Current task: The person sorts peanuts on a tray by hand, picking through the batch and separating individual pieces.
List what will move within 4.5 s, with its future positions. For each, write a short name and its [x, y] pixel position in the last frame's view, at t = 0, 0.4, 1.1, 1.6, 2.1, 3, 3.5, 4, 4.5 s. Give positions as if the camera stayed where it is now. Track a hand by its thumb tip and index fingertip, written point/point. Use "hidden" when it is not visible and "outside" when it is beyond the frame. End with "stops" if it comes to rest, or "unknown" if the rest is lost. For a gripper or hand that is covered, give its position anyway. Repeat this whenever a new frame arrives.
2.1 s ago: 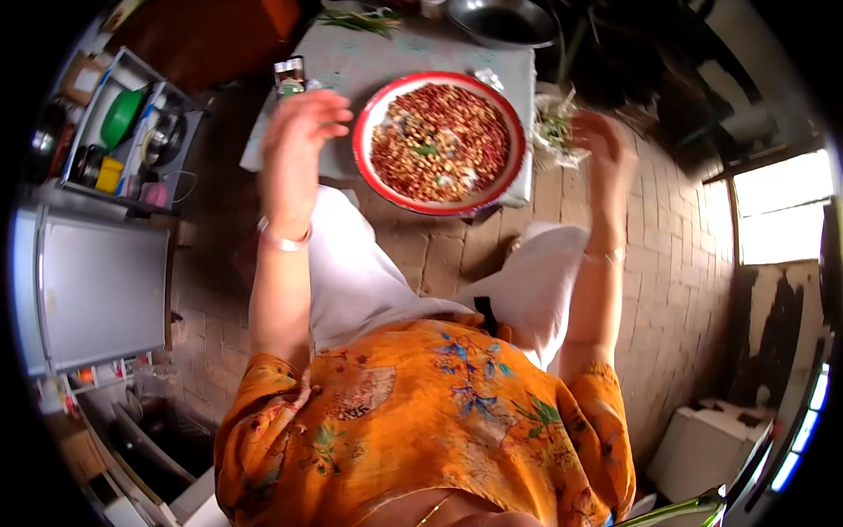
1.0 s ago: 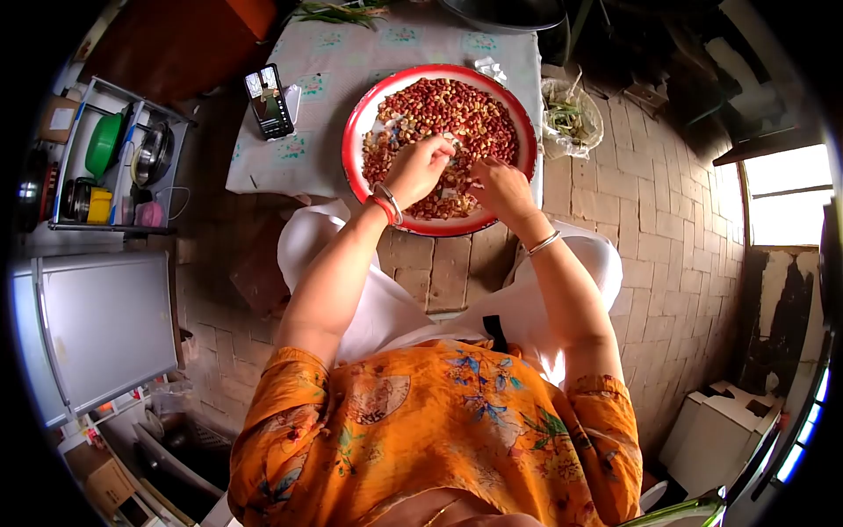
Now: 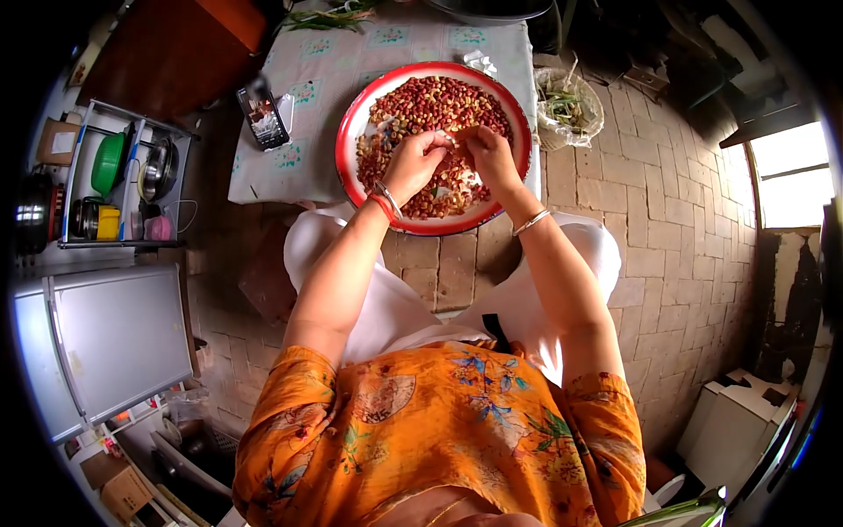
left hand: [442, 147]/[448, 145] [425, 147]/[429, 140] [426, 177]/[436, 170] [436, 162]/[440, 149] [434, 156]/[438, 157] [434, 150]/[434, 143] [433, 151]/[437, 145] [430, 144]/[436, 137] [440, 144]/[448, 140]
right hand: [464, 140]/[456, 138] [473, 139]/[466, 137] [469, 178]/[470, 169] [450, 148]/[451, 148] [452, 154]/[453, 158] [476, 167]/[477, 163] [458, 144]/[458, 139] [445, 132]/[443, 128] [445, 130]/[444, 127]

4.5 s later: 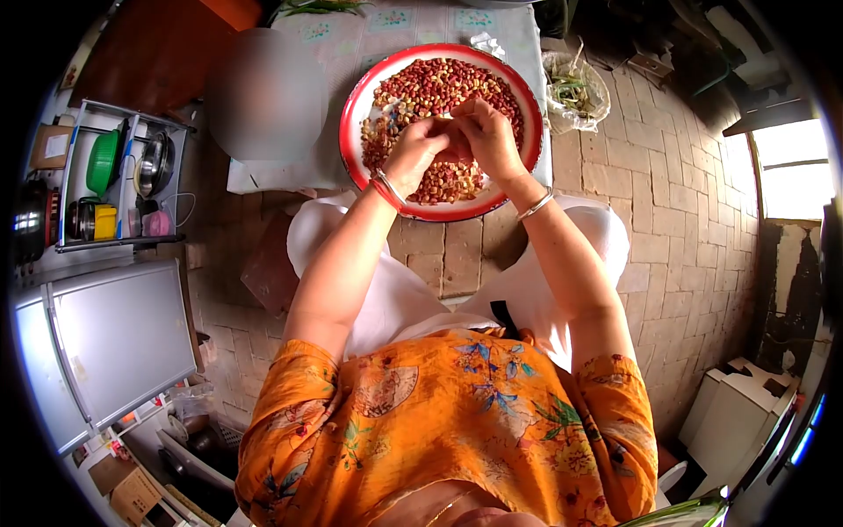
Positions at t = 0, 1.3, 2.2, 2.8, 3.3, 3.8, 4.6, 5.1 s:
small peanut kernel: [449, 117] [460, 131] [514, 128] hidden hidden hidden hidden hidden
left hand: [453, 134]/[461, 130] [433, 129]/[447, 125] [426, 130]/[429, 113] [448, 128]/[449, 121] [468, 155]/[477, 150] [460, 153]/[466, 144] [454, 134]/[469, 131] [452, 140]/[465, 134]
right hand: [458, 120]/[457, 117] [471, 143]/[467, 138] [511, 133]/[515, 136] [646, 417]/[605, 430] [506, 157]/[506, 154] [489, 155]/[492, 151] [470, 136]/[458, 139] [500, 139]/[494, 140]

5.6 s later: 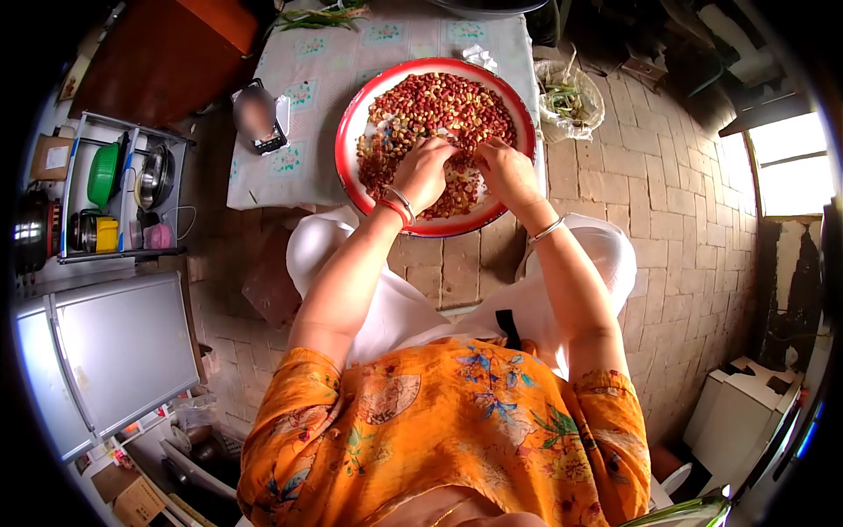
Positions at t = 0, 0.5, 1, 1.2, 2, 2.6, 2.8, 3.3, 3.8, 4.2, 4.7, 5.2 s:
left hand: [437, 159]/[452, 150] [423, 159]/[438, 149] [416, 156]/[422, 148] [417, 160]/[421, 152] [422, 157]/[424, 148] [434, 169]/[447, 164] [430, 162]/[439, 158] [421, 139]/[426, 134] [426, 142]/[430, 138] [440, 152]/[447, 148] [439, 149]/[448, 138] [429, 144]/[433, 135]
right hand: [482, 161]/[481, 156] [491, 142]/[486, 135] [464, 144]/[468, 138] [464, 141]/[468, 140] [466, 149]/[470, 143] [449, 152]/[450, 151] [457, 148]/[454, 149] [465, 132]/[465, 132] [462, 130]/[462, 127] [456, 140]/[456, 137] [461, 132]/[452, 129] [467, 149]/[467, 146]

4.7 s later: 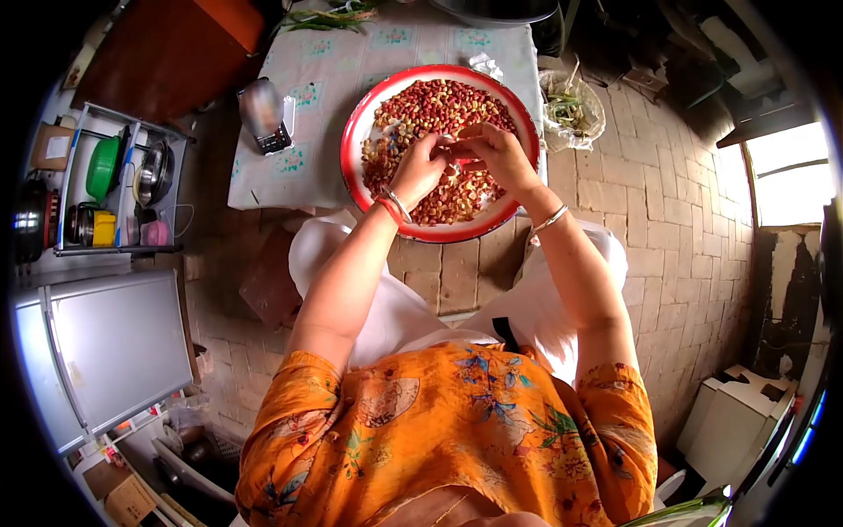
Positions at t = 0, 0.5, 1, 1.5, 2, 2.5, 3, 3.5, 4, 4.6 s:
left hand: [445, 156]/[454, 145] [435, 151]/[439, 142] [432, 154]/[439, 142] [447, 150]/[446, 150] [438, 141]/[443, 142] [446, 153]/[451, 148] [438, 159]/[438, 159] [438, 165]/[434, 161] [445, 165]/[446, 160] [458, 153]/[459, 149]
right hand: [468, 140]/[459, 137] [473, 157]/[473, 154] [472, 171]/[466, 161] [475, 177]/[470, 163] [476, 166]/[471, 165] [457, 151]/[456, 153] [487, 138]/[488, 134] [476, 145]/[482, 143] [459, 146]/[459, 141] [464, 147]/[463, 143]

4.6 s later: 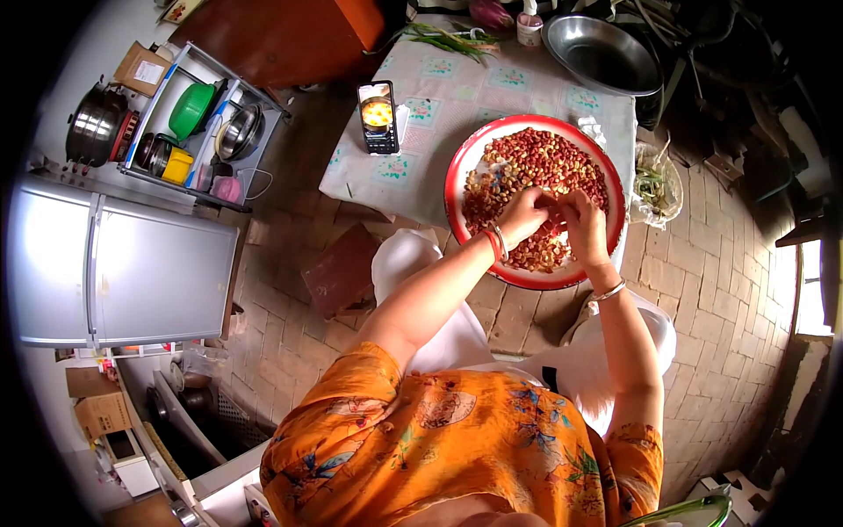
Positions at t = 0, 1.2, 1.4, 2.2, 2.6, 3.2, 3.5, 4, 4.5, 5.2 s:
left hand: [555, 209]/[557, 206] [542, 215]/[546, 208] [541, 210]/[548, 199] [546, 216]/[550, 211] [549, 213]/[551, 203] [546, 201]/[548, 193] [542, 215]/[552, 205] [530, 184]/[540, 180] [544, 192]/[554, 191] [557, 209]/[566, 209]
right hand: [563, 205]/[562, 202] [585, 203]/[586, 200] [578, 211]/[579, 208] [564, 211]/[565, 207] [566, 205]/[561, 204] [598, 205]/[593, 204] [579, 213]/[588, 212] [583, 199]/[588, 198] [586, 196]/[587, 193] [588, 196]/[577, 192]

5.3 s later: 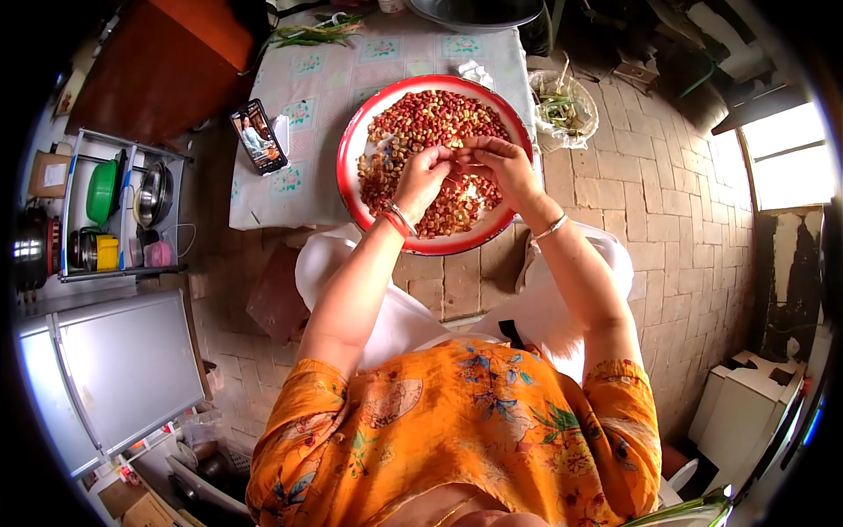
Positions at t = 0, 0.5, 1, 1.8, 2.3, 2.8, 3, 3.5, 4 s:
left hand: [451, 163]/[462, 159] [452, 162]/[463, 154] [445, 158]/[460, 155] [445, 181]/[449, 175] [446, 176]/[444, 174] [443, 172]/[447, 169] [441, 168]/[449, 161] [434, 157]/[435, 150] [408, 142]/[409, 133]
right hand: [480, 144]/[468, 143] [470, 146]/[464, 143] [464, 147]/[454, 136] [477, 154]/[480, 146] [468, 146]/[472, 145] [458, 153]/[461, 149] [464, 150]/[461, 144] [485, 134]/[483, 133] [460, 153]/[464, 146]

